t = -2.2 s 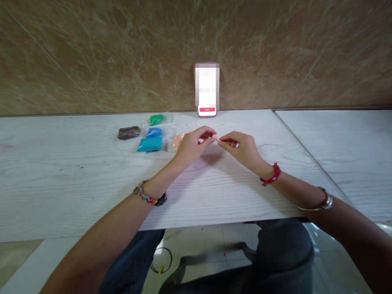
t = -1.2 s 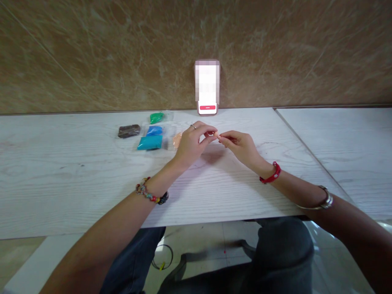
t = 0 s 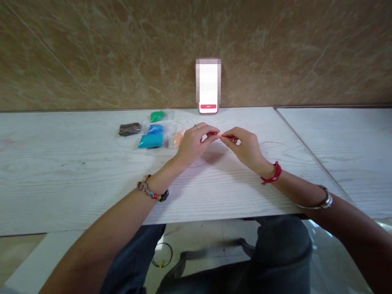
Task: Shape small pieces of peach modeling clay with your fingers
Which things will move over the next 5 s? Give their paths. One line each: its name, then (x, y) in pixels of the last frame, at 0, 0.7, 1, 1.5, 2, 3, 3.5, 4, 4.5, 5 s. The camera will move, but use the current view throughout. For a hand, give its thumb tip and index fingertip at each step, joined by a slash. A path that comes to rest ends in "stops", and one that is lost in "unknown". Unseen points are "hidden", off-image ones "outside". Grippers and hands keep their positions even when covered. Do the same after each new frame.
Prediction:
small piece of peach modeling clay: (219, 135) (219, 134) (219, 134) (219, 135) (218, 133) (219, 137) (217, 136) (217, 137) (217, 141) (208, 136)
left hand: (220, 135)/(220, 135) (219, 134)/(218, 134) (219, 134)/(218, 134) (220, 135)/(218, 136) (218, 133)/(216, 133) (219, 138)/(216, 137) (220, 141)/(217, 134) (218, 139)/(218, 136) (216, 142)/(218, 143) (209, 138)/(208, 137)

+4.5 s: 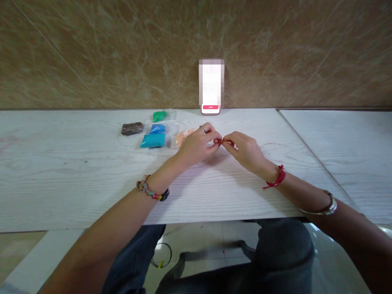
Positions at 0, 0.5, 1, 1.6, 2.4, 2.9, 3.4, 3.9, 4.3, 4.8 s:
small piece of peach modeling clay: (219, 141) (210, 137) (216, 142) (218, 143) (219, 142) (219, 142) (221, 138) (220, 142) stops
left hand: (218, 143)/(220, 143) (211, 139)/(210, 137) (220, 146)/(212, 138) (224, 147)/(215, 141) (225, 145)/(214, 141) (225, 145)/(214, 140) (220, 142)/(218, 135) (218, 143)/(217, 142) stops
right hand: (223, 143)/(222, 145) (230, 136)/(227, 135) (221, 144)/(219, 144) (219, 145)/(220, 145) (220, 142)/(220, 147) (220, 142)/(221, 147) (222, 138)/(223, 144) (222, 145)/(221, 144) (223, 146)/(220, 147) (223, 149)/(220, 144)

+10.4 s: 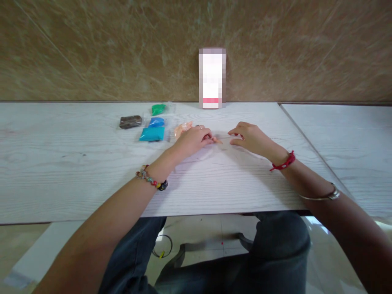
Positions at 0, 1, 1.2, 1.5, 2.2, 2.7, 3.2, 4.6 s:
small piece of peach modeling clay: (216, 140) (222, 138) (221, 136) (221, 133) (220, 135) (219, 136) (218, 135) (216, 143)
left hand: (213, 140)/(211, 141) (210, 135)/(212, 130) (211, 134)/(214, 130) (215, 132)/(217, 131) (219, 130)/(218, 134) (217, 130)/(215, 135) (216, 129)/(215, 135) (215, 136)/(214, 142)
right hand: (230, 141)/(227, 136) (224, 138)/(223, 131) (220, 139)/(219, 136) (221, 137)/(224, 127) (220, 141)/(224, 128) (221, 142)/(220, 144) (233, 139)/(229, 140) (224, 138)/(223, 139)

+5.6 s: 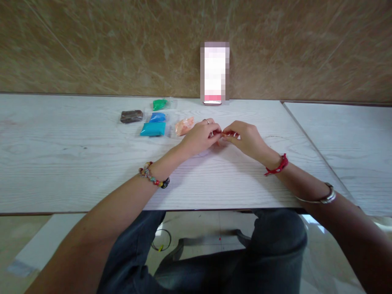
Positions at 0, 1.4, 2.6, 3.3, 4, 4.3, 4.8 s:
left hand: (220, 135)/(220, 138) (207, 136)/(203, 137) (207, 138)/(203, 136) stops
right hand: (223, 137)/(221, 138) (231, 133)/(233, 132) (232, 136)/(230, 138) (227, 144)/(224, 133) (232, 155)/(226, 140) (226, 140)/(222, 130) (226, 140)/(222, 129)

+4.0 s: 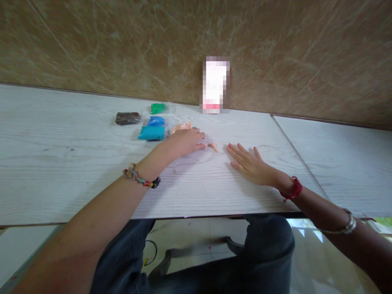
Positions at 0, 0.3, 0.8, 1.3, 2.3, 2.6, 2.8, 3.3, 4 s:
right hand: (230, 161)/(223, 147) (223, 147)/(219, 137) (223, 147)/(220, 136) (225, 150)/(221, 137) (226, 149)/(221, 137) (232, 159)/(225, 146) (225, 150)/(221, 136) (224, 149)/(220, 137) (229, 159)/(222, 145)

